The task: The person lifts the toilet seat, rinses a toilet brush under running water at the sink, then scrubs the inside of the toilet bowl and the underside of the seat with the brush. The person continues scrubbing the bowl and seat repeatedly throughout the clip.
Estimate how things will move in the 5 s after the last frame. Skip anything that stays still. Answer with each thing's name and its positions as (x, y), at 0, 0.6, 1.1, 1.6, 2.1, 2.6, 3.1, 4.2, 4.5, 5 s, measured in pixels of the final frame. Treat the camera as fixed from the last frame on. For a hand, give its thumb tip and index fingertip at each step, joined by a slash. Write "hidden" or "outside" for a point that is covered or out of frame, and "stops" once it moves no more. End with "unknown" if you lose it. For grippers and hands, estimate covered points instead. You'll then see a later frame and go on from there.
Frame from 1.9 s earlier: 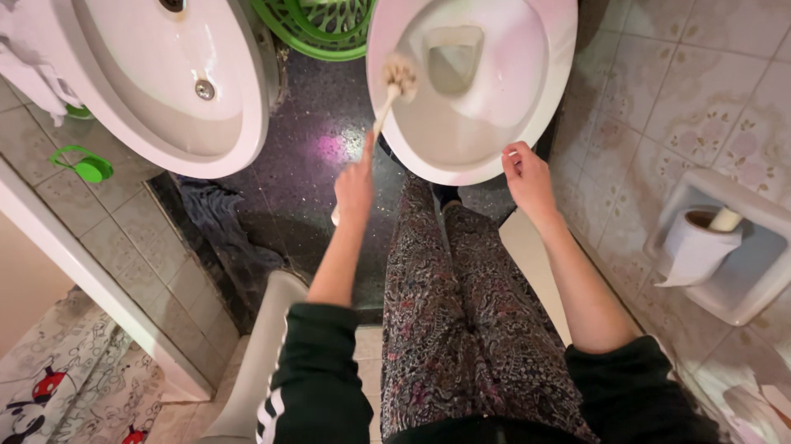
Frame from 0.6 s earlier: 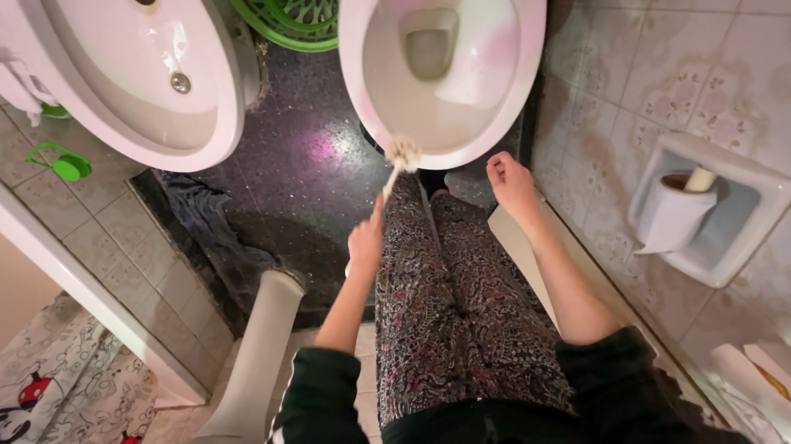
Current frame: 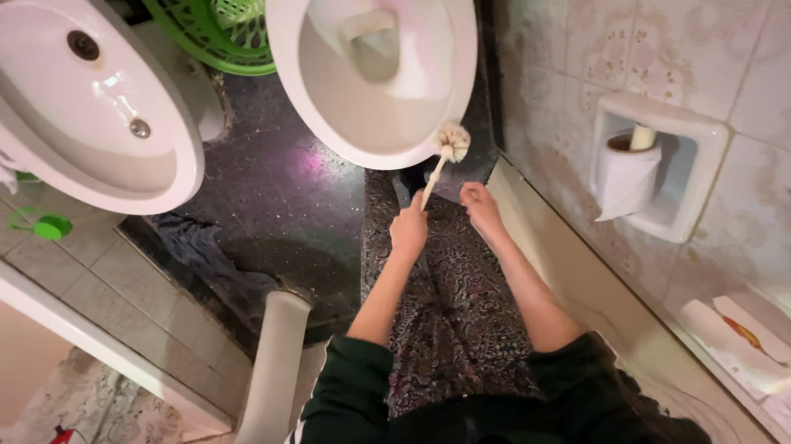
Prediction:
white toilet brush: (431, 184) (433, 173) (386, 151) (397, 142) (398, 157) (404, 137) (410, 105) (408, 148) (411, 146) (401, 123)
left hand: (424, 216)/(421, 192) (431, 206)/(423, 182) (380, 182)/(380, 158) (383, 175)/(384, 148) (390, 178)/(387, 163) (394, 168)/(393, 145) (397, 146)/(393, 126) (413, 168)/(416, 169) (400, 196)/(392, 191) (382, 167)/(375, 154)
right hand: (463, 191)/(463, 189) (469, 191)/(463, 188) (465, 186)/(464, 177) (474, 167)/(472, 159) (462, 167)/(460, 160) (449, 170)/(447, 164) (457, 171)/(455, 166) (404, 143)/(404, 151) (403, 154)/(406, 161) (392, 154)/(390, 130)

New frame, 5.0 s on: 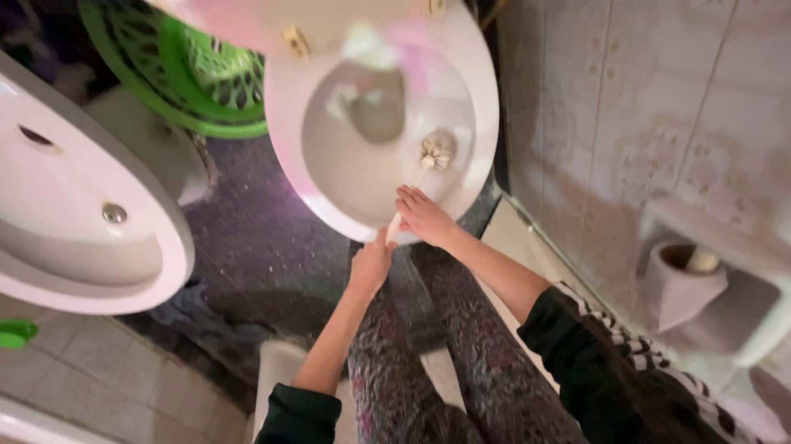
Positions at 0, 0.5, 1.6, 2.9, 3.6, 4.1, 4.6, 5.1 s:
white toilet brush: (412, 191) (409, 183) (415, 182) (421, 209) (424, 192) (421, 210) (419, 195) (414, 203)
left hand: (394, 241)/(384, 225) (395, 237)/(388, 213) (408, 233)/(400, 213) (416, 241)/(413, 225) (420, 236)/(415, 225) (416, 251)/(409, 233) (409, 245)/(401, 236) (405, 233)/(397, 209)
right hand: (402, 223)/(399, 198) (401, 218)/(401, 195) (412, 204)/(406, 190) (412, 221)/(403, 190) (413, 217)/(407, 187) (418, 229)/(406, 201) (415, 220)/(411, 203) (392, 212)/(400, 210)

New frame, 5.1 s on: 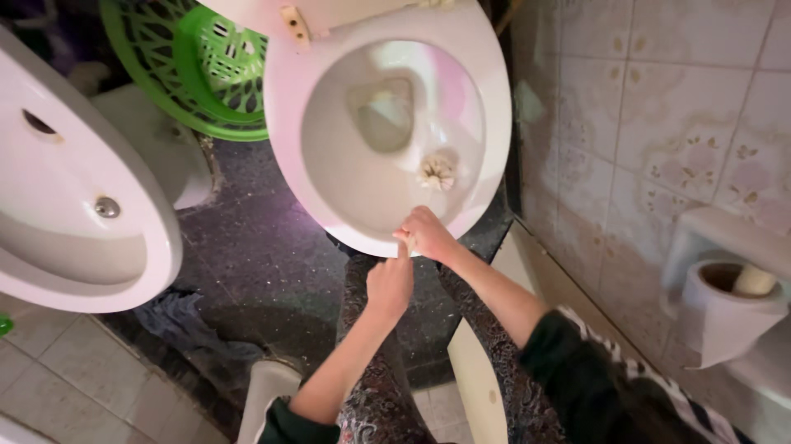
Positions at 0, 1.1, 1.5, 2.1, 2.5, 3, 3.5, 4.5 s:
white toilet brush: (420, 212) (428, 205) (386, 234) (414, 246) (335, 185) (393, 116) (437, 132) (412, 200)
left hand: (409, 243)/(401, 217) (418, 249)/(411, 229) (384, 269)/(379, 257) (411, 289)/(400, 265) (353, 225)/(345, 212) (405, 154)/(401, 150) (446, 168)/(426, 145) (416, 242)/(407, 217)
right hand: (397, 222)/(405, 219) (405, 219)/(418, 227) (372, 240)/(389, 250) (390, 267)/(410, 269) (361, 230)/(349, 194) (491, 249)/(493, 229) (521, 252)/(521, 235) (531, 280)/(529, 264)

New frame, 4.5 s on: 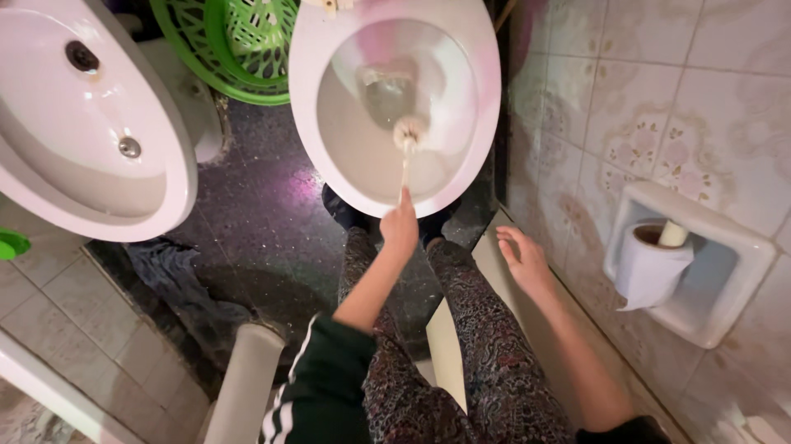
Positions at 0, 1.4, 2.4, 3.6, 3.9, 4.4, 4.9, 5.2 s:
white toilet brush: (405, 171) (408, 200) (372, 190) (379, 170) (375, 123) (381, 130) (387, 119) (417, 86)
left hand: (406, 210)/(400, 186) (401, 240)/(404, 204) (367, 215)/(365, 196) (397, 200)/(401, 197) (398, 168)/(405, 172) (407, 174)/(402, 171) (417, 155)/(419, 157) (429, 138)/(427, 143)
right hand: (502, 244)/(502, 231) (493, 254)/(494, 242) (469, 256)/(466, 244) (378, 168)/(383, 180) (370, 130)/(373, 135) (381, 153)/(387, 158) (391, 130)/(390, 126) (417, 92)/(421, 101)

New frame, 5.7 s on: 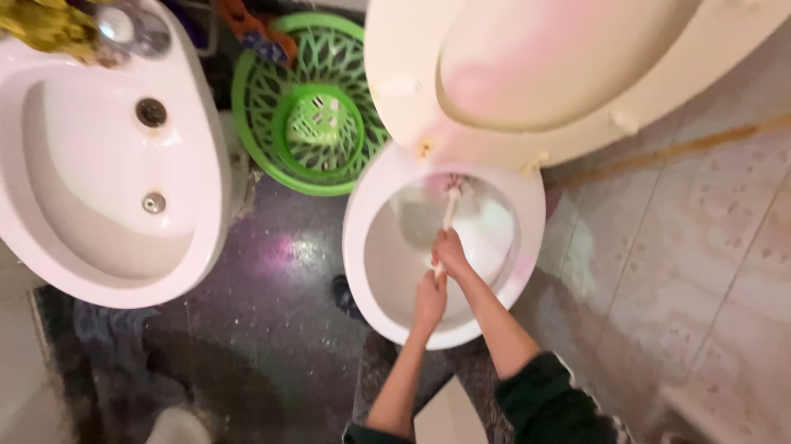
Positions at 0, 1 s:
white toilet brush: (446, 227) (443, 266)
left hand: (445, 272)/(440, 276) (445, 304)/(440, 316)
right hand: (441, 228)/(439, 237) (466, 263)/(464, 244)

